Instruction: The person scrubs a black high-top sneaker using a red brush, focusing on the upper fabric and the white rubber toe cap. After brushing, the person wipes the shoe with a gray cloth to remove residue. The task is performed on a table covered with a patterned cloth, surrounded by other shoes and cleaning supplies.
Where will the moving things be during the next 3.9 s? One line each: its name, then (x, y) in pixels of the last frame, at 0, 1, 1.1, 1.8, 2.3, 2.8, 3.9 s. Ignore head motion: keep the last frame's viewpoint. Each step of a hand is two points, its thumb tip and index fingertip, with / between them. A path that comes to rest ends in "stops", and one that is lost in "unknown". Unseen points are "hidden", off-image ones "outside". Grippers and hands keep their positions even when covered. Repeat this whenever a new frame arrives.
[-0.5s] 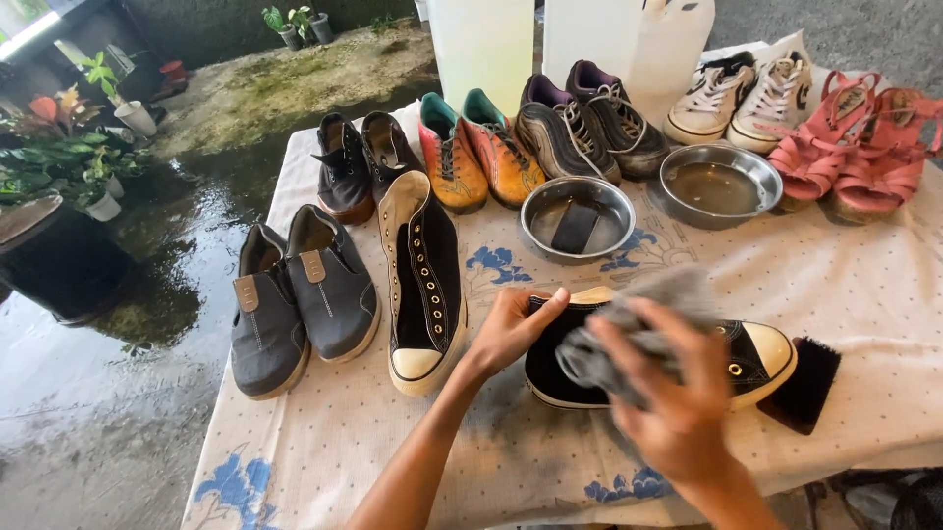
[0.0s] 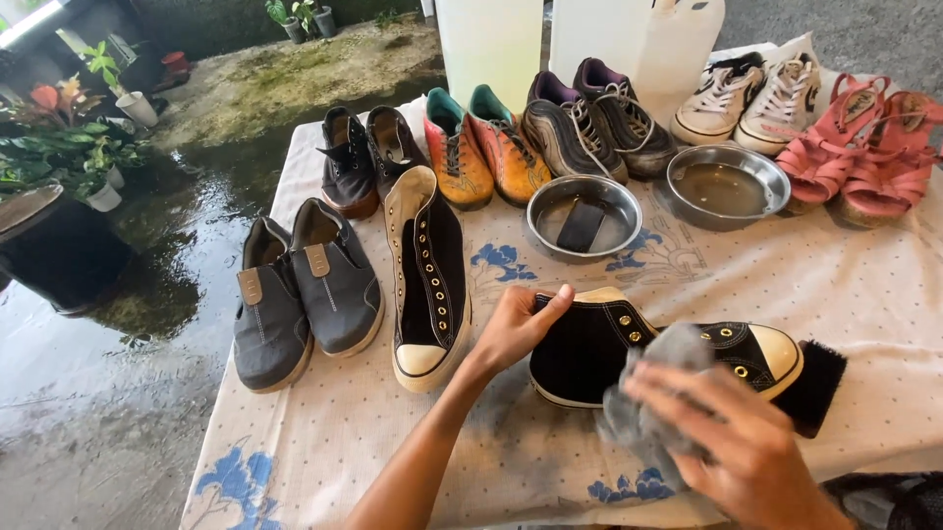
gray cloth: (657, 395) (619, 379) (630, 406) (643, 411) (632, 411) (622, 396) (595, 393)
left hand: (573, 291)/(528, 325) (574, 303)/(564, 337) (575, 303)/(538, 334) (575, 318)/(533, 343) (574, 316)/(531, 338) (573, 316)/(533, 339) (565, 313)/(575, 309)
right hand: (662, 428)/(627, 388) (614, 404)/(568, 369) (647, 432)/(591, 401) (636, 429)/(608, 393) (623, 433)/(588, 378) (585, 404)/(568, 366) (581, 418)/(558, 373)

